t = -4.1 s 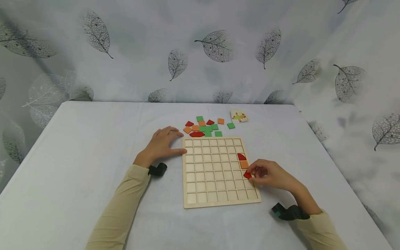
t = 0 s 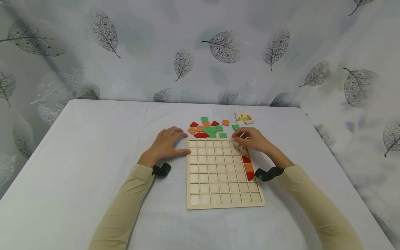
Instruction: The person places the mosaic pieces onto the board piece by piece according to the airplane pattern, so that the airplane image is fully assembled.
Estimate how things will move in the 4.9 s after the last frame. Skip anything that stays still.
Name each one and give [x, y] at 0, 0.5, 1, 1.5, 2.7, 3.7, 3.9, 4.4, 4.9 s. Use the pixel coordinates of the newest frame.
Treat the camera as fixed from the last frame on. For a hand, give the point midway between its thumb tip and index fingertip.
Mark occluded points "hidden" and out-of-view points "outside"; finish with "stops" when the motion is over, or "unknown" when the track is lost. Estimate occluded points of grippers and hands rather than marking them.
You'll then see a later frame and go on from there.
orange square mosaic piece: [226, 122] [226, 122] [226, 122] [225, 123] [226, 126] [229, 130] [231, 131] [233, 136] [235, 142]
right hand: [235, 138] [232, 131] [231, 128] [229, 124] [227, 125] [230, 130] [231, 131] [234, 135] [236, 142]

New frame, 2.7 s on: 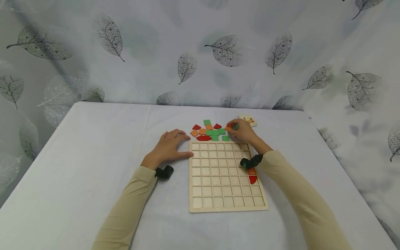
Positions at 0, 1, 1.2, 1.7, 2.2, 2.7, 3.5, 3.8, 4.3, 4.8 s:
orange square mosaic piece: [229, 128] [232, 132] [233, 134] [235, 138] [237, 145] [241, 150] [242, 165] [243, 169] stops
right hand: [229, 128] [233, 133] [233, 134] [236, 138] [238, 144] [243, 151] [244, 166] [245, 170] stops

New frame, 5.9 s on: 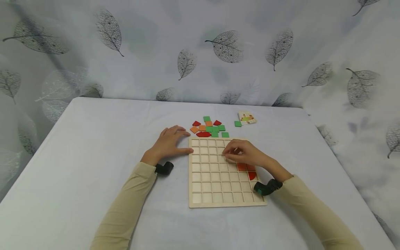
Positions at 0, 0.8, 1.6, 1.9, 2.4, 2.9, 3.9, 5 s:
orange square mosaic piece: [209, 124] [209, 124] [209, 124] [209, 124] [208, 124] [207, 123] [210, 123] [214, 130]
right hand: [227, 156] [215, 141] [214, 129] [213, 125] [211, 124] [210, 123] [211, 125] [215, 132]

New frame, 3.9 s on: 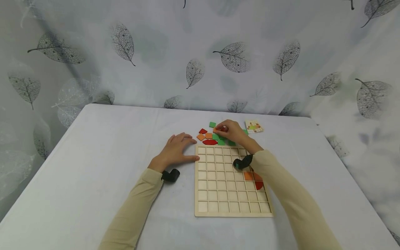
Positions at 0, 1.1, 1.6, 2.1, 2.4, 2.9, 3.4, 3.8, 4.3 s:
orange square mosaic piece: [216, 131] [221, 138] [221, 144] [224, 149] [226, 152] [228, 157] [233, 161] [236, 166] [242, 172]
right hand: [217, 132] [222, 139] [224, 145] [227, 150] [228, 152] [232, 158] [236, 162] [240, 167] [246, 173]

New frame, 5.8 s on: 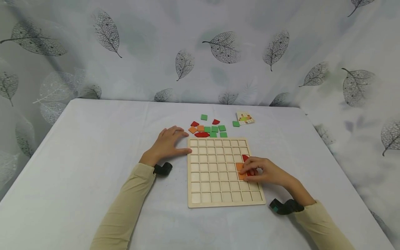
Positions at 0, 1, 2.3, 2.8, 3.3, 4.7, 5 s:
right hand: [245, 177] [237, 162] [230, 145] [228, 138] [226, 136] [227, 132] [228, 131]

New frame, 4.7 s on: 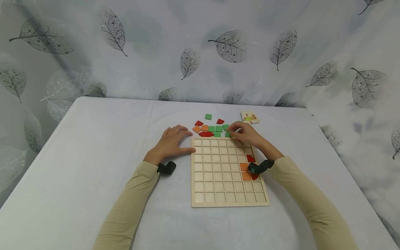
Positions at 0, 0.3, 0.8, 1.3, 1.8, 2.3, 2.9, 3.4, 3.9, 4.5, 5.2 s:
green square mosaic piece: [228, 134] [229, 134] [232, 137] [232, 142] [234, 147] [233, 155] [234, 164] stops
right hand: [231, 132] [232, 131] [234, 133] [235, 138] [236, 143] [236, 151] [237, 162] [238, 164] [237, 163] [236, 156] [237, 142]

